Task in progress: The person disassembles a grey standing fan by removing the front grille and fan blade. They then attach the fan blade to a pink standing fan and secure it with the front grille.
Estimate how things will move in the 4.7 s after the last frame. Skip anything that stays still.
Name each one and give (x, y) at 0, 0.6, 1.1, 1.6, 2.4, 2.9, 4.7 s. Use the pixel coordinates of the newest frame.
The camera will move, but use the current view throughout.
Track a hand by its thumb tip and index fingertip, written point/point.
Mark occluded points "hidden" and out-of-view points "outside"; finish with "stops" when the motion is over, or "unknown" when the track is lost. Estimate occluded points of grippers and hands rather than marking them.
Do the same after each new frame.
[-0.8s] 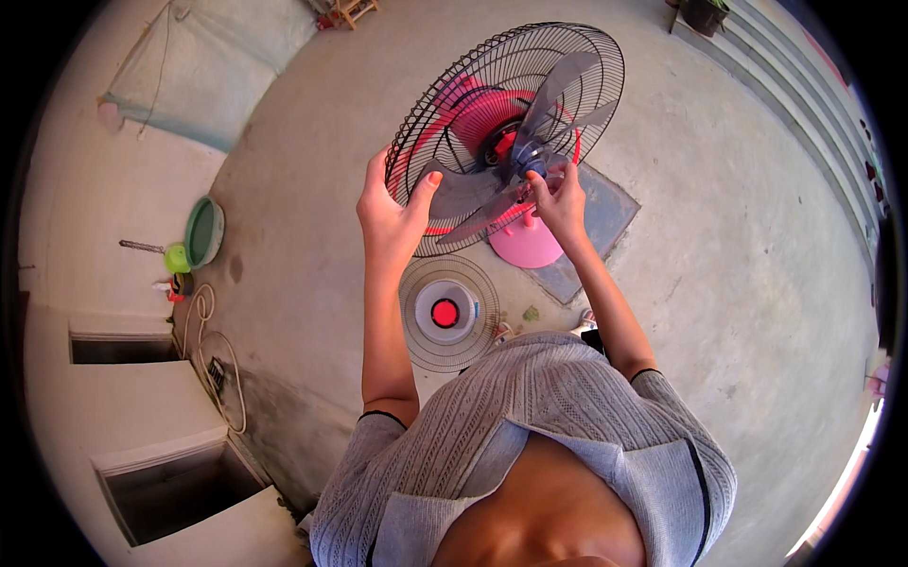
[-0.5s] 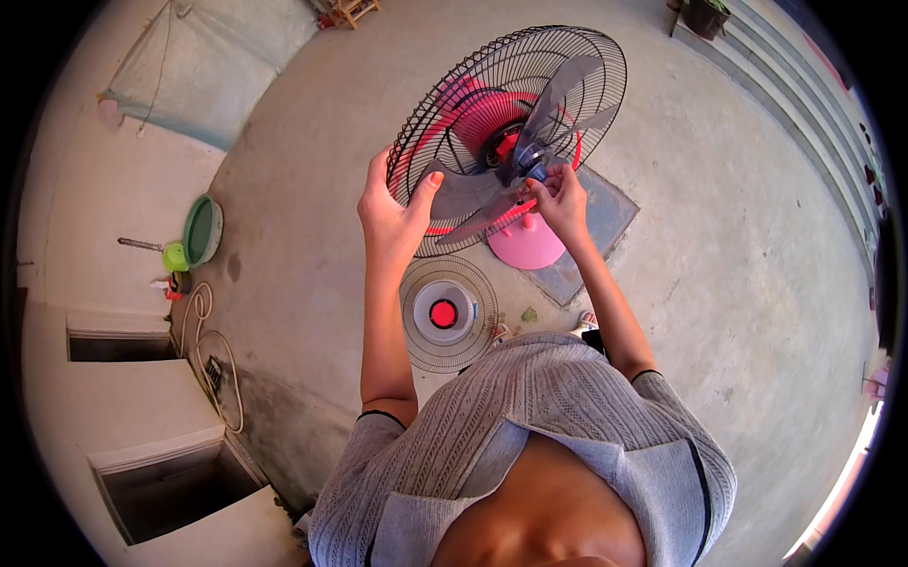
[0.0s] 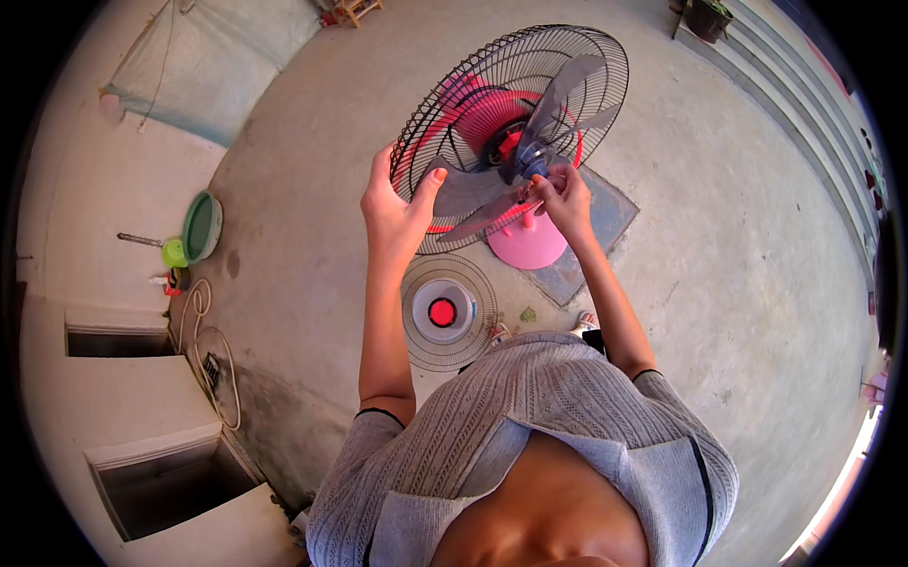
right hand: (533, 179)/(549, 174) (537, 173)/(546, 174) (547, 164)/(549, 166) (552, 159)/(543, 173) (539, 159)/(534, 174) (533, 168)/(548, 173) (534, 162)/(525, 182)

